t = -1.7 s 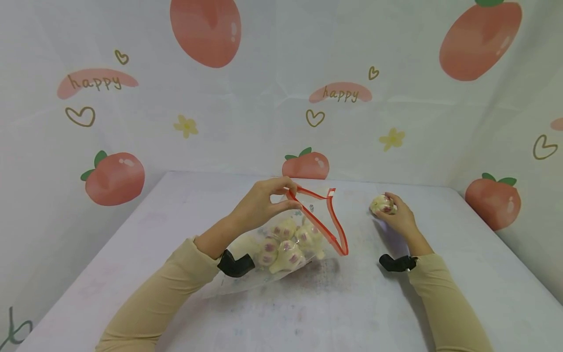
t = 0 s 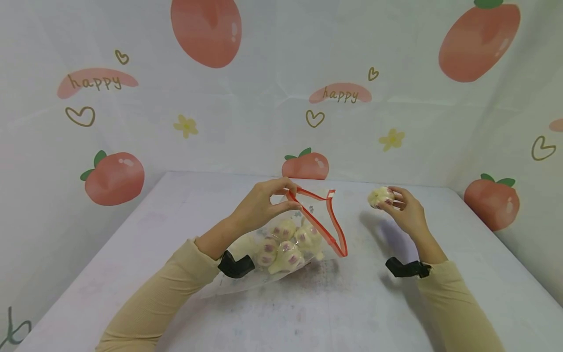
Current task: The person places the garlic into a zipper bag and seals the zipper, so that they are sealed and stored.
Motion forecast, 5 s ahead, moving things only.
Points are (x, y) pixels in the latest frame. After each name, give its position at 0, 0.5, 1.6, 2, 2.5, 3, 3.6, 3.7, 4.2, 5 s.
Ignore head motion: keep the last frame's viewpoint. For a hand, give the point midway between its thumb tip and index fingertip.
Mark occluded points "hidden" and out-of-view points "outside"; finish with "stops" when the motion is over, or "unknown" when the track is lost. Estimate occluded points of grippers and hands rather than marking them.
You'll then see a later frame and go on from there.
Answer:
white garlic bulb: (380, 198) (374, 196) (365, 196) (364, 198) (359, 202) (351, 207) (337, 212) (335, 213) (328, 213) (319, 216)
right hand: (384, 195) (379, 195) (370, 197) (368, 198) (364, 202) (357, 208) (343, 213) (340, 214) (331, 214) (323, 216)

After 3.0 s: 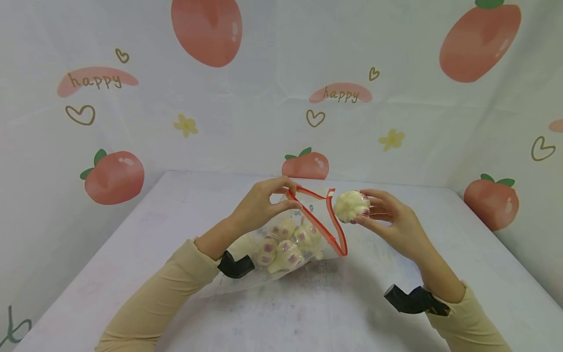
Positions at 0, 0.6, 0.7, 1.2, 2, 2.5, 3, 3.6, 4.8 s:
white garlic bulb: (351, 206) (338, 212) (335, 213) (329, 213) (319, 216) (312, 218) (300, 225) hidden hidden
right hand: (358, 208) (343, 213) (341, 213) (332, 214) (323, 216) (318, 217) (310, 228) (326, 221) (329, 216)

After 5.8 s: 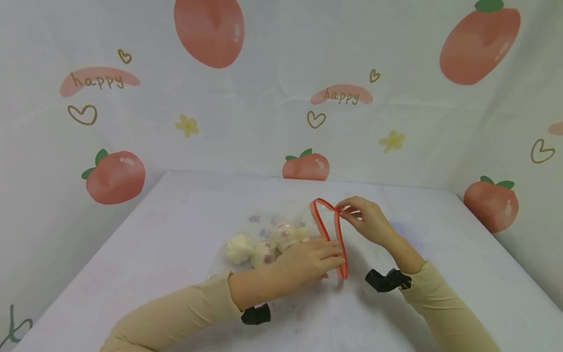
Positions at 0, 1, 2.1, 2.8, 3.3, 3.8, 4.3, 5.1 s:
clear zipper bag with red seal: (281, 244) (288, 231) (289, 231) (288, 233) stops
left hand: (333, 271) (285, 269) (278, 276) (291, 280) (324, 234) (340, 208) (350, 198) (347, 204)
right hand: (338, 213) (359, 222) (357, 228) (350, 223) (350, 224) (351, 217) (351, 213) (347, 207)

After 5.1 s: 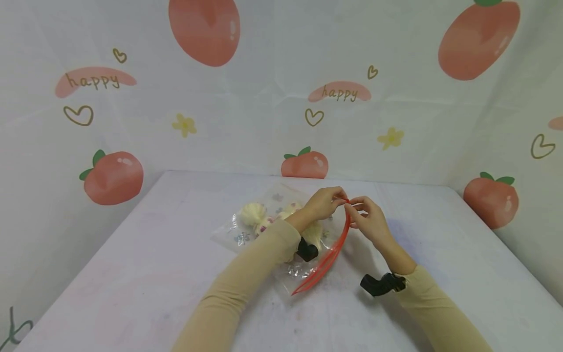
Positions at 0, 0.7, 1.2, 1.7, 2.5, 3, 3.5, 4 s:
left hand: (345, 203) (344, 202) (343, 201) (342, 199) (339, 196) (337, 194) stops
right hand: (346, 205) (346, 208) (347, 211) (346, 215) (343, 222) (341, 228) (339, 235) (335, 242)

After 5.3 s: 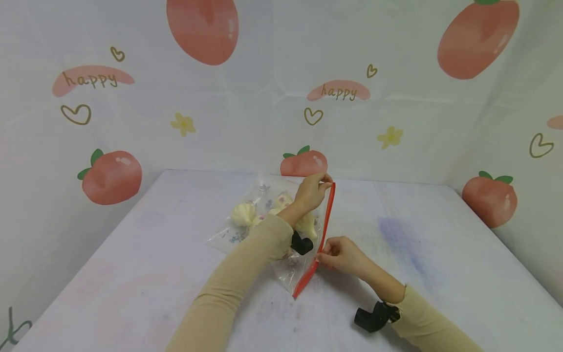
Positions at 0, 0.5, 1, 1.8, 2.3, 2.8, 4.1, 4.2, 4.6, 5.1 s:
clear zipper bag with red seal: (277, 230) (277, 230) (277, 229) (276, 228) (278, 229) (287, 234) (302, 233) stops
left hand: (331, 184) (330, 181) (329, 179) (325, 175) (327, 180) (289, 186) (246, 223) (247, 223) (248, 220) (252, 219)
right hand: (320, 262) (316, 270) (310, 278) (302, 293) (311, 257) (321, 249) (352, 222) (354, 221) (354, 225) (352, 228)

